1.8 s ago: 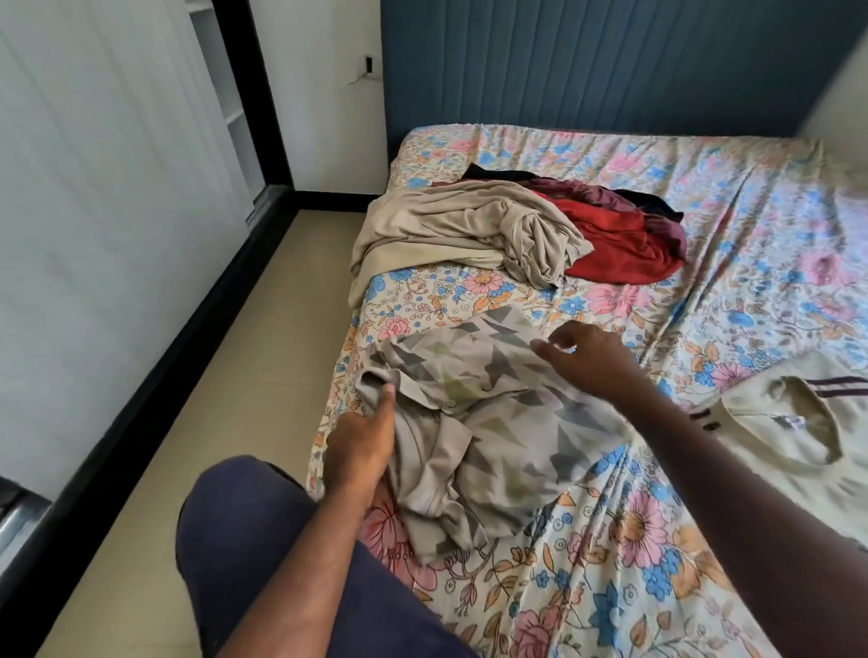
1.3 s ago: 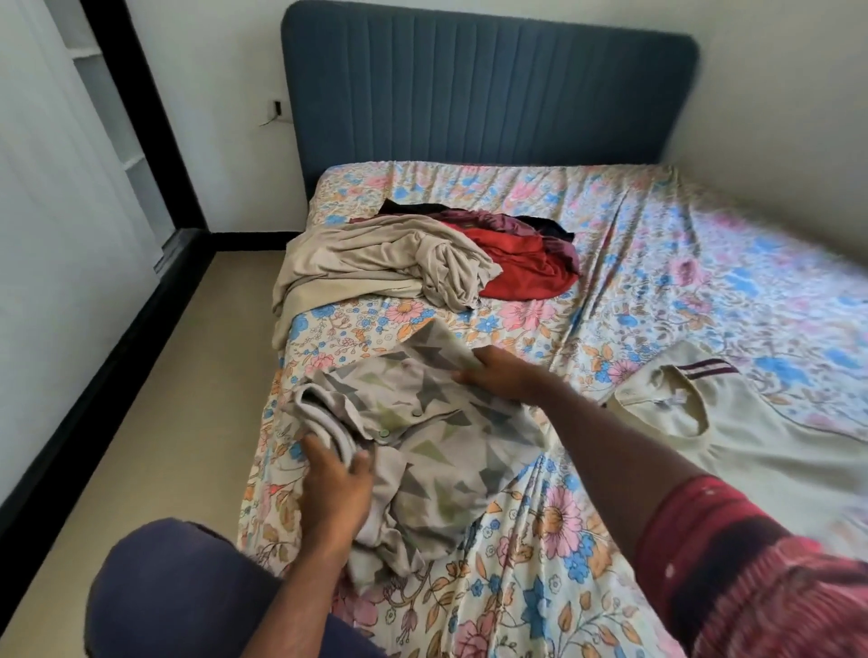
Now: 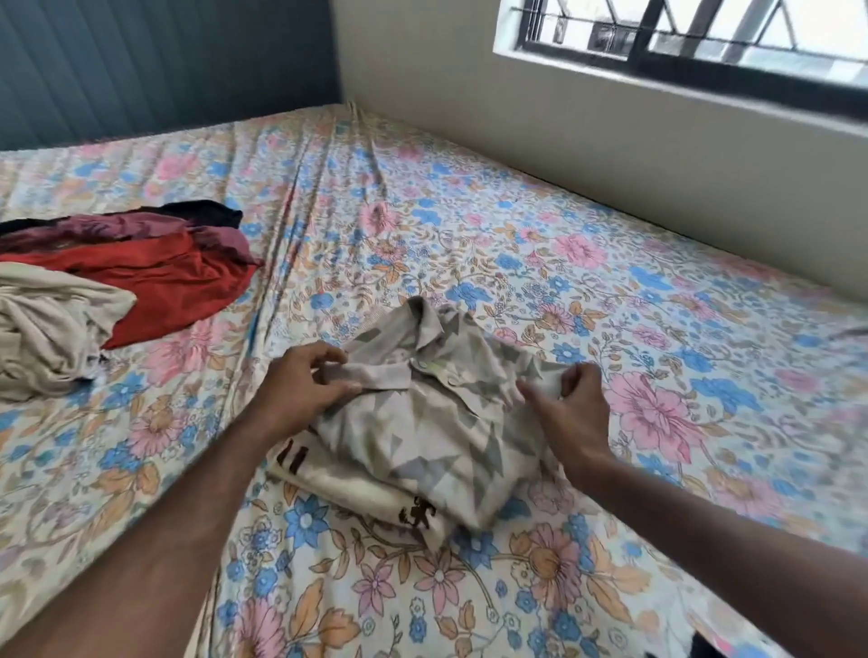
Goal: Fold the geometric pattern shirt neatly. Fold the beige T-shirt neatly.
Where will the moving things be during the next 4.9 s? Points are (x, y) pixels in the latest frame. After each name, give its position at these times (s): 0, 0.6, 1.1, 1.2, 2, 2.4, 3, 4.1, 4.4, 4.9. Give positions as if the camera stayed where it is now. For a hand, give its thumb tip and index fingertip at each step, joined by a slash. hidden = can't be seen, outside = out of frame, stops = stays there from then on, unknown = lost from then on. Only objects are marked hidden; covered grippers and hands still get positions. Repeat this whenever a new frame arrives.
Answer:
beige T-shirt: (54, 326) (54, 326) (54, 326) outside outside (5, 542) outside outside outside outside
left hand: (359, 390)/(347, 365) (157, 362)/(141, 374) outside outside outside outside outside unknown
right hand: (519, 383)/(554, 376) (267, 323)/(271, 320) (72, 391)/(62, 382) (75, 386)/(56, 384) (176, 557)/(128, 580) (114, 631)/(67, 591) outside/(29, 612) unknown

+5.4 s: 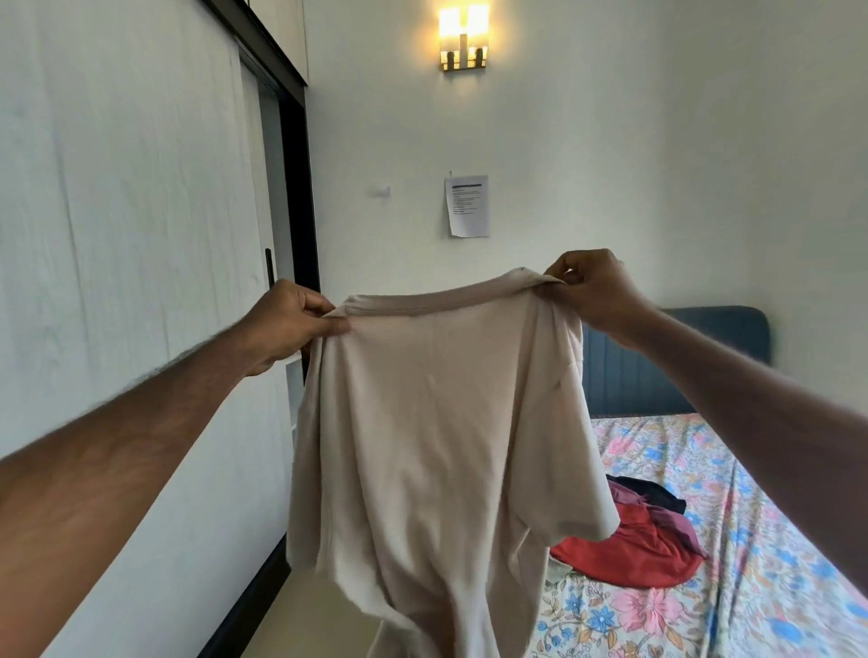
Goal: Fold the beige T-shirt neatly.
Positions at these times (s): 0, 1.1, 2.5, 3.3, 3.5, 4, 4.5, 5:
beige T-shirt: (441, 468) (443, 460) (566, 571) (542, 619) (544, 636) (552, 644) (552, 656) outside
left hand: (350, 325)/(344, 324) (338, 259)/(321, 283) (432, 439)/(430, 450) (465, 499)/(461, 502) (467, 520)/(460, 521) (424, 557)/(423, 558) (418, 542)/(407, 534) outside
right hand: (537, 283)/(544, 286) (580, 249)/(579, 259) (642, 446)/(675, 464) (591, 502)/(597, 501) (590, 518)/(607, 520) (664, 566)/(682, 583) (685, 530)/(701, 518) outside

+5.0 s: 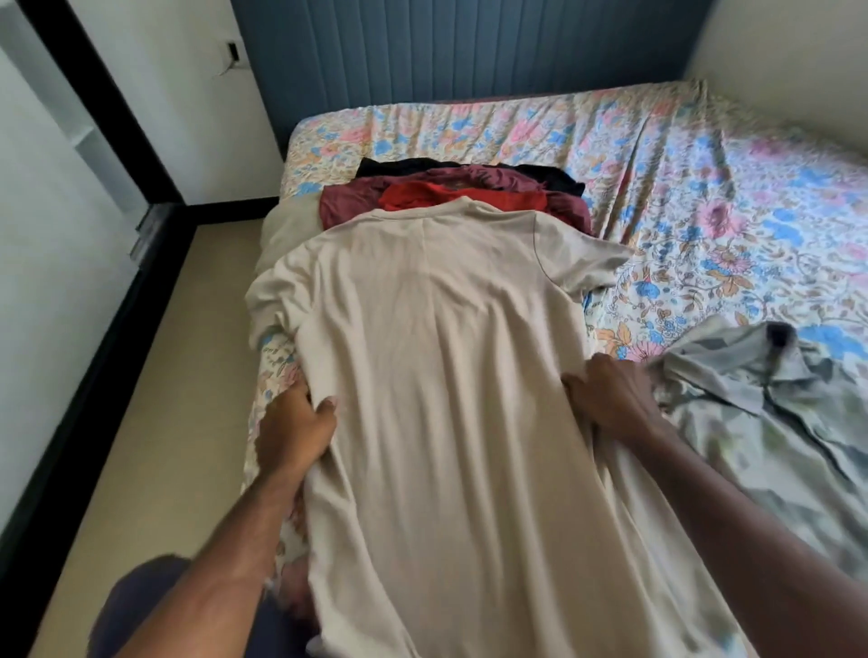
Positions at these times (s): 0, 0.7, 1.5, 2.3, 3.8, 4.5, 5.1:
beige T-shirt: (448, 421) (448, 417) (451, 412) (449, 425) (446, 325) (482, 356) (476, 367)
left hand: (330, 394)/(314, 395) (324, 550)/(316, 549) (305, 550)/(300, 561) (296, 569)/(271, 586) (316, 411)/(292, 429) (420, 401)/(410, 383) (427, 399)/(416, 391)
right hand: (576, 370)/(597, 382) (670, 521)/(672, 489) (730, 478)/(735, 487) (672, 480)/(661, 461) (263, 330)/(264, 299) (439, 246)/(445, 268) (407, 272)/(421, 256)

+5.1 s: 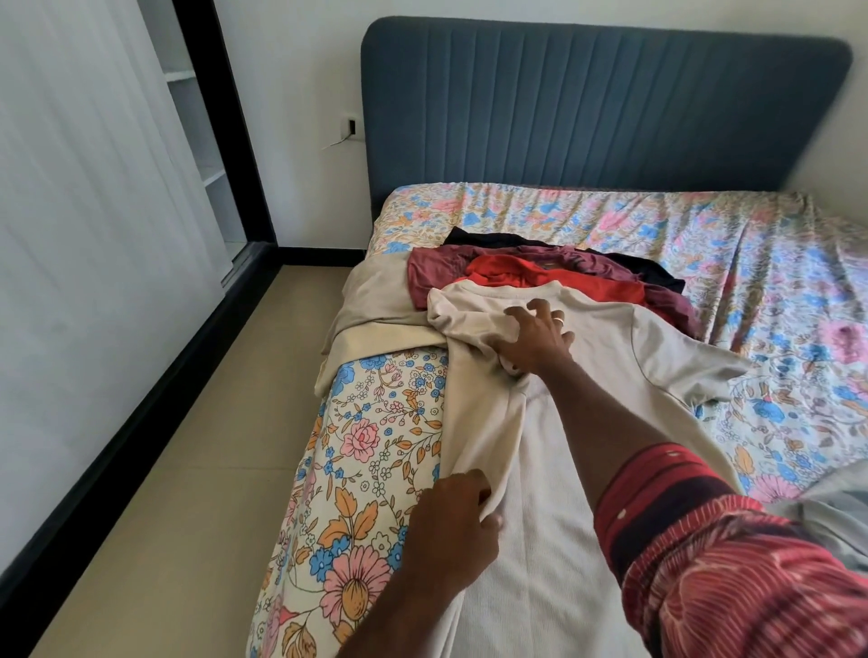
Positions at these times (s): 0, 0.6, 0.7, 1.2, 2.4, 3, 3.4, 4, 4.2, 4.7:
beige T-shirt: (549, 461) (567, 474) (566, 491) (609, 565) (614, 515) (577, 491) (566, 470) (560, 504) (568, 522) (578, 585)
left hand: (509, 500)/(495, 486) (515, 518)/(503, 499) (508, 525)/(490, 506) outside/(431, 591) (819, 566)/(753, 559) (734, 545)/(733, 555) (670, 517)/(677, 529) (618, 546)/(606, 534) (616, 548)/(606, 539) (633, 657)/(600, 629)
right hand: (490, 344)/(506, 330) (536, 339)/(560, 325) (542, 356)/(561, 335) (510, 506)/(498, 498) (779, 406)/(777, 415) (697, 366)/(702, 370) (640, 309)/(631, 312) (617, 547)/(627, 553) outside/(686, 655) outside

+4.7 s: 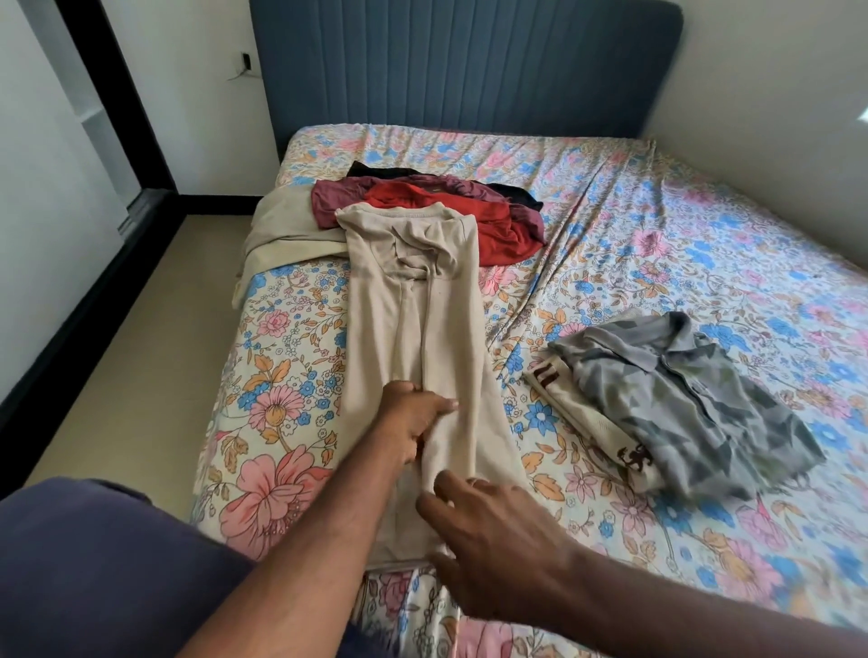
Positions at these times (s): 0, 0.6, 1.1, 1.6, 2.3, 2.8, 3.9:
beige T-shirt: (418, 360) (414, 386) (417, 389) (414, 393) (412, 388) (411, 367) (414, 336)
left hand: (460, 410)/(445, 405) (339, 483)/(353, 462) (331, 530)/(355, 515) (334, 534)/(348, 523) (335, 523)/(364, 493) (329, 449)/(351, 445) (343, 348)/(343, 356)
right hand: (436, 551)/(420, 506) (538, 452)/(498, 451) (529, 496)/(510, 474) (530, 504)/(538, 506) (520, 476)/(471, 462) (511, 410)/(495, 428) (472, 334)/(478, 341)

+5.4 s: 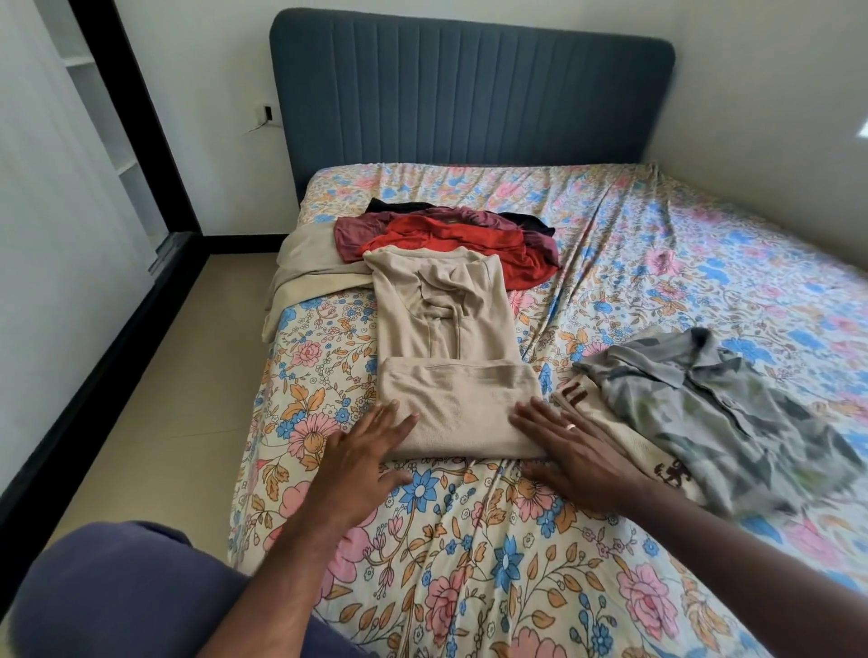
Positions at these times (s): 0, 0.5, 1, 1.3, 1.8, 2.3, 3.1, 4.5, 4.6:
beige T-shirt: (448, 355) (450, 355) (458, 445) (458, 428) (444, 376) (439, 390) (419, 378) (541, 385) (583, 396)
left hand: (414, 471)/(413, 405) (384, 445)/(405, 418) (361, 519)/(364, 538) (370, 417)/(377, 438) (377, 296)/(373, 304) (385, 340)/(357, 330) (302, 384)/(328, 367) (475, 325)/(468, 320) (518, 326)/(513, 316)
right hand: (522, 466)/(512, 408) (530, 430)/(502, 410) (566, 489)/(547, 502) (553, 400)/(551, 421) (492, 288)/(492, 295) (475, 324)/(489, 338) (471, 447)/(449, 430) (612, 336)/(611, 325) (657, 353)/(657, 333)

